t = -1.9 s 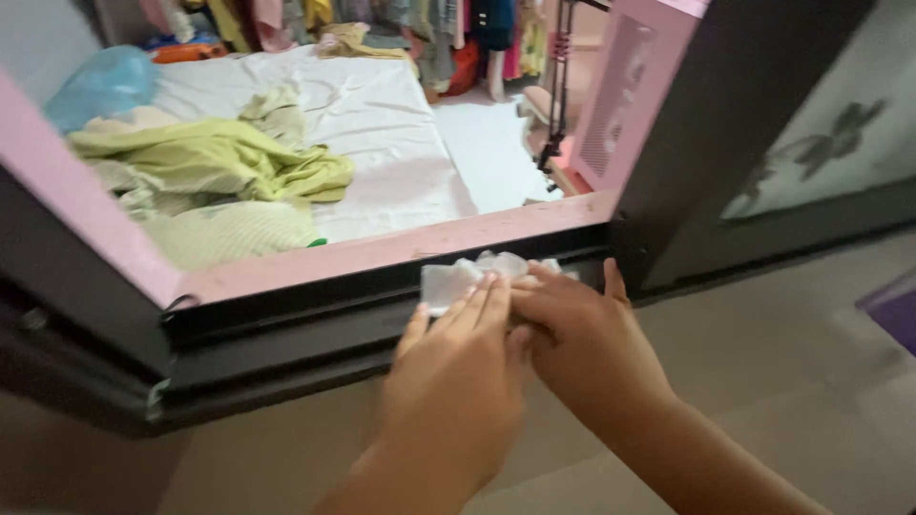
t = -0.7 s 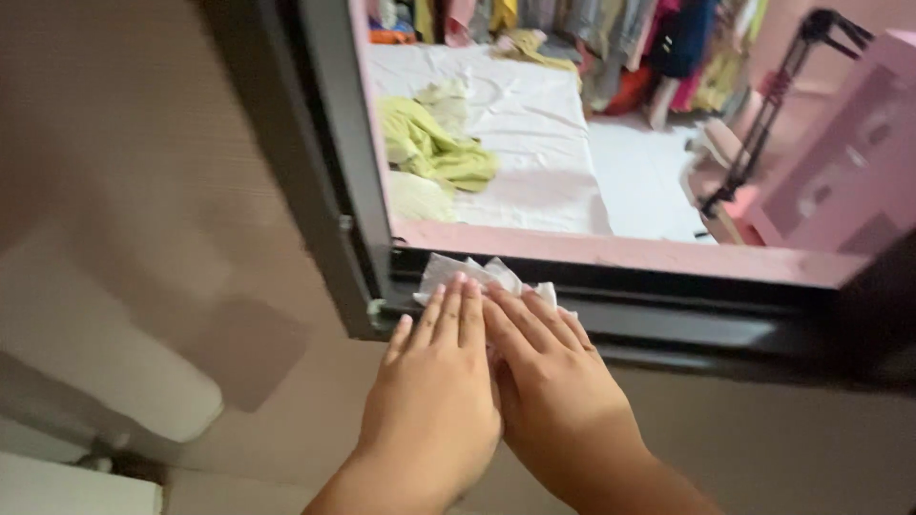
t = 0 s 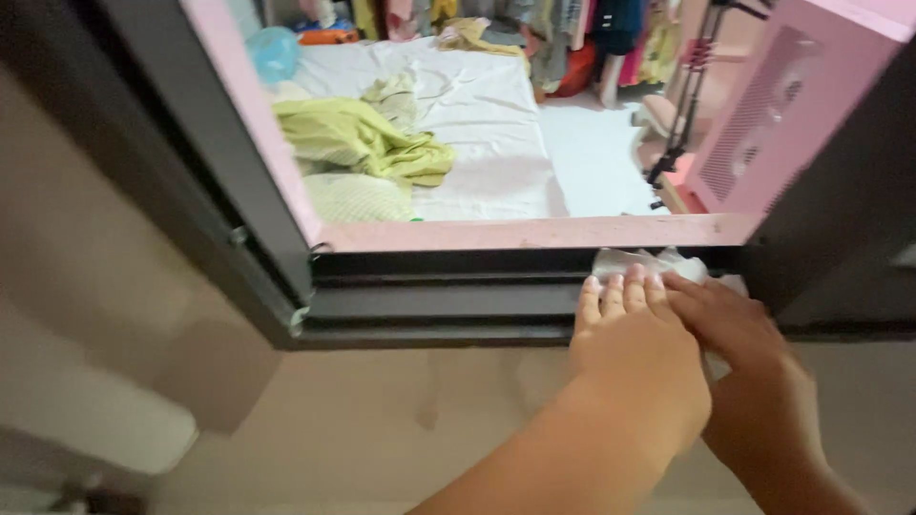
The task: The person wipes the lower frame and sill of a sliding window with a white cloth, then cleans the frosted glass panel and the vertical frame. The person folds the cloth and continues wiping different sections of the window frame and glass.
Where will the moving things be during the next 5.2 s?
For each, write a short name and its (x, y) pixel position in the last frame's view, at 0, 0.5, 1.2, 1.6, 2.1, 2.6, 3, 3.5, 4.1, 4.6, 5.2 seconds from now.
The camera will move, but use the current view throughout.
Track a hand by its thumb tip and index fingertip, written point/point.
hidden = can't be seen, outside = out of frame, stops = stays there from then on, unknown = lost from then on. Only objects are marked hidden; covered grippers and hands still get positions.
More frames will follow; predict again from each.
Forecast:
white cloth: (661, 270) (473, 289) (556, 284) (686, 276) (624, 279) (416, 286) (445, 289) (616, 280) (590, 280) (508, 281) (515, 281)
left hand: (675, 370)/(646, 273) (485, 336)/(464, 294) (566, 369)/(538, 291) (683, 373)/(667, 282) (639, 372)/(610, 292) (423, 368)/(414, 295) (475, 376)/(443, 300) (658, 386)/(618, 293) (612, 374)/(584, 295) (511, 362)/(500, 298) (539, 336)/(513, 293)
right hand: (671, 343)/(657, 297) (480, 359)/(463, 316) (590, 345)/(549, 307) (727, 324)/(695, 297) (656, 331)/(631, 302) (450, 326)/(419, 307) (474, 328)/(452, 310) (650, 326)/(633, 303) (624, 318)/(602, 296) (539, 314)/(518, 296) (538, 339)/(524, 296)

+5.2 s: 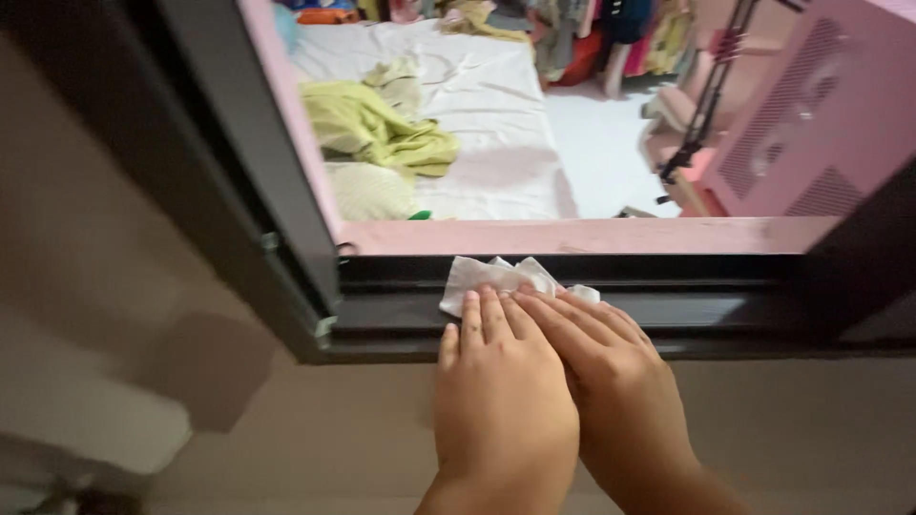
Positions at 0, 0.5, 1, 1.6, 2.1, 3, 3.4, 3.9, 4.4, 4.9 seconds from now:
white cloth: (510, 282) (591, 278) (602, 280) (576, 281) (590, 276) (606, 265) (574, 269) (515, 266) (581, 265) (610, 266)
left hand: (535, 343)/(508, 293) (613, 350)/(586, 291) (613, 350)/(595, 297) (592, 355)/(572, 301) (623, 430)/(591, 290) (641, 413)/(613, 282) (612, 403)/(576, 287) (553, 397)/(525, 283) (617, 378)/(587, 280) (642, 404)/(619, 281)
right hand: (534, 351)/(520, 300) (622, 345)/(602, 300) (637, 333)/(612, 303) (608, 324)/(590, 306) (621, 334)/(598, 298) (617, 345)/(610, 288) (579, 356)/(569, 286) (525, 350)/(512, 282) (602, 349)/(580, 279) (630, 347)/(609, 283)

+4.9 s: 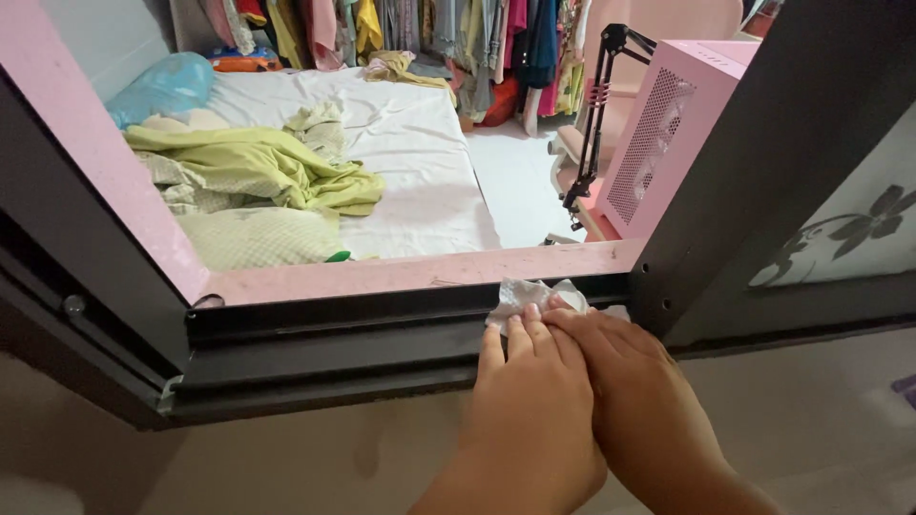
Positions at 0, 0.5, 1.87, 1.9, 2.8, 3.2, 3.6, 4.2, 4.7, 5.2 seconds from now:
white cloth: (547, 299) (553, 304) (490, 301) (489, 299) (531, 305) (519, 314) (434, 311) (363, 305) (465, 312) (499, 316)
left hand: (586, 426)/(556, 312) (572, 366)/(554, 318) (562, 375)/(560, 361) (560, 384)/(557, 361) (591, 373)/(591, 360) (585, 395)/(571, 347) (498, 374)/(503, 360) (441, 353)/(432, 364) (545, 371)/(542, 378) (589, 393)/(590, 379)
right hand: (568, 373)/(546, 315) (563, 365)/(548, 318) (569, 359)/(559, 352) (571, 358)/(557, 352) (584, 364)/(552, 323) (572, 374)/(541, 338) (517, 372)/(522, 371) (448, 351)/(453, 359) (525, 350)/(512, 353) (591, 366)/(595, 361)

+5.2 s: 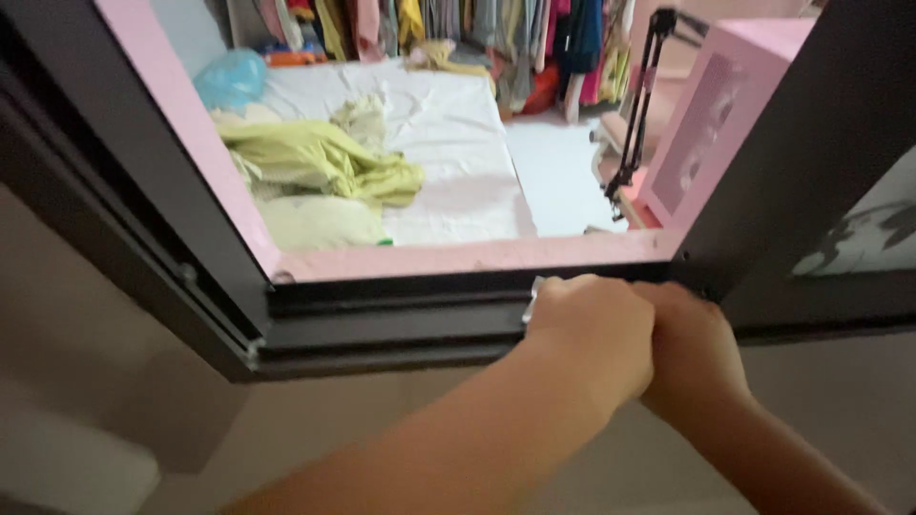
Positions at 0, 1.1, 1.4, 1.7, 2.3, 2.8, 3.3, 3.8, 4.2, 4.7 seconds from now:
white cloth: (535, 295) hidden hidden (591, 310) (572, 316) (571, 314) (566, 314) (565, 309) (569, 306) (551, 319)
left hand: (619, 366)/(621, 355) (567, 325)/(560, 334) (575, 327)/(548, 334) (569, 326)/(536, 332) (526, 321)/(553, 331) (517, 305)/(536, 332) (517, 307)/(533, 317) (513, 303)/(527, 313) (512, 297)/(534, 316) (484, 308)/(504, 320)
right hand: (623, 344)/(627, 340) (596, 319)/(595, 325) (606, 326)/(589, 325) (608, 322)/(594, 325) (600, 315)/(572, 305) (599, 311)/(576, 302) (594, 310)/(566, 300) (587, 310)/(563, 303) (587, 308)/(557, 298) (552, 312)/(536, 310)

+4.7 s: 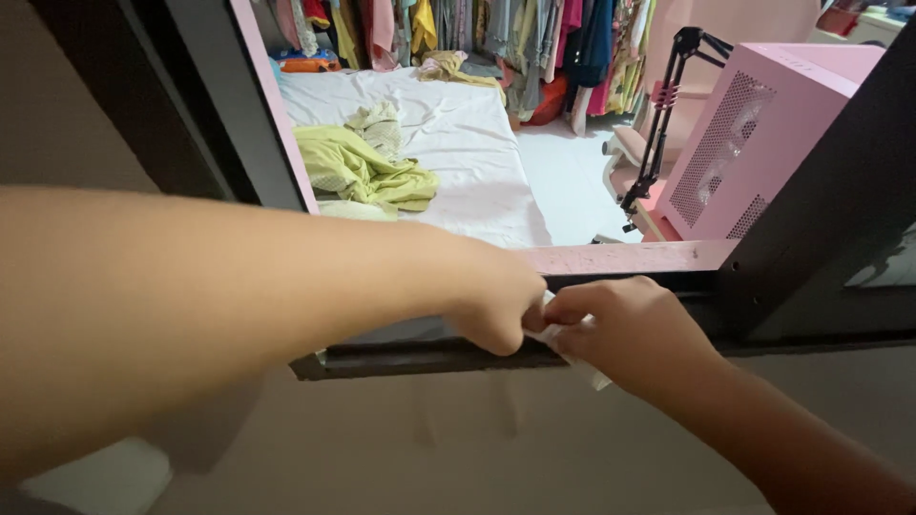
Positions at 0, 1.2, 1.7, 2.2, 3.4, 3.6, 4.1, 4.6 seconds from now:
white cloth: (564, 340) (557, 358) (562, 350) (570, 344) (576, 349) (590, 345) (577, 359) (598, 360)
left hand: (497, 329)/(515, 341) (501, 374)/(514, 343) (500, 370)/(503, 365) (504, 338)/(497, 350) (494, 354)/(484, 378) (510, 357)/(498, 367) (519, 342)/(503, 360) (575, 339)/(555, 372)
right hand: (564, 333)/(548, 330) (540, 333)/(525, 324) (535, 356)/(527, 329) (540, 351)/(527, 323) (553, 352)/(548, 336) (567, 344)/(561, 331) (562, 351)/(549, 317) (583, 320)/(571, 317)

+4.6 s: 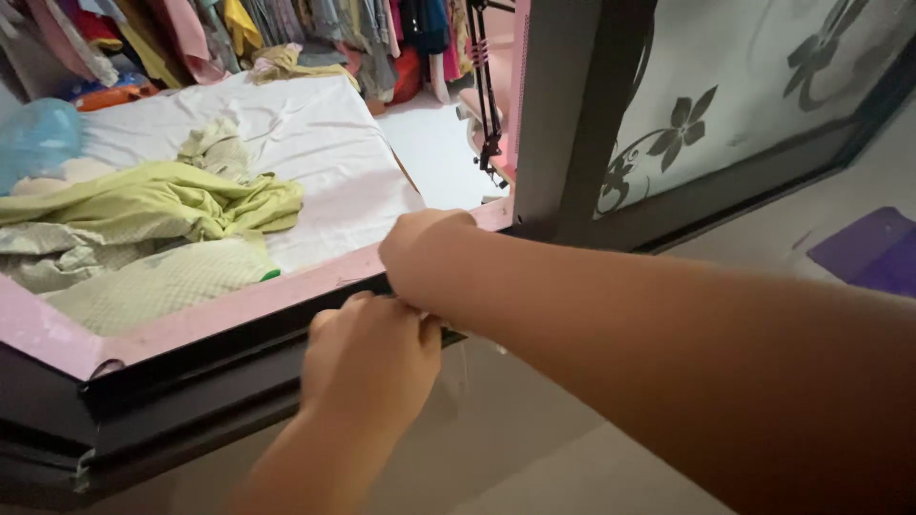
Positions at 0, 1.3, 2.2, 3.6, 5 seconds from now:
white cloth: (455, 328) (250, 333) (454, 256) (414, 272) outside
sliding frosted floral window panel: (730, 100) (730, 100) (730, 100) (730, 100) outside
left hand: (424, 316)/(417, 353) (267, 402)/(286, 381) (465, 295)/(484, 304) (456, 353)/(451, 275) outside
right hand: (432, 293)/(426, 293) (304, 367)/(304, 380) (499, 306)/(483, 284) (476, 316)/(460, 287) outside

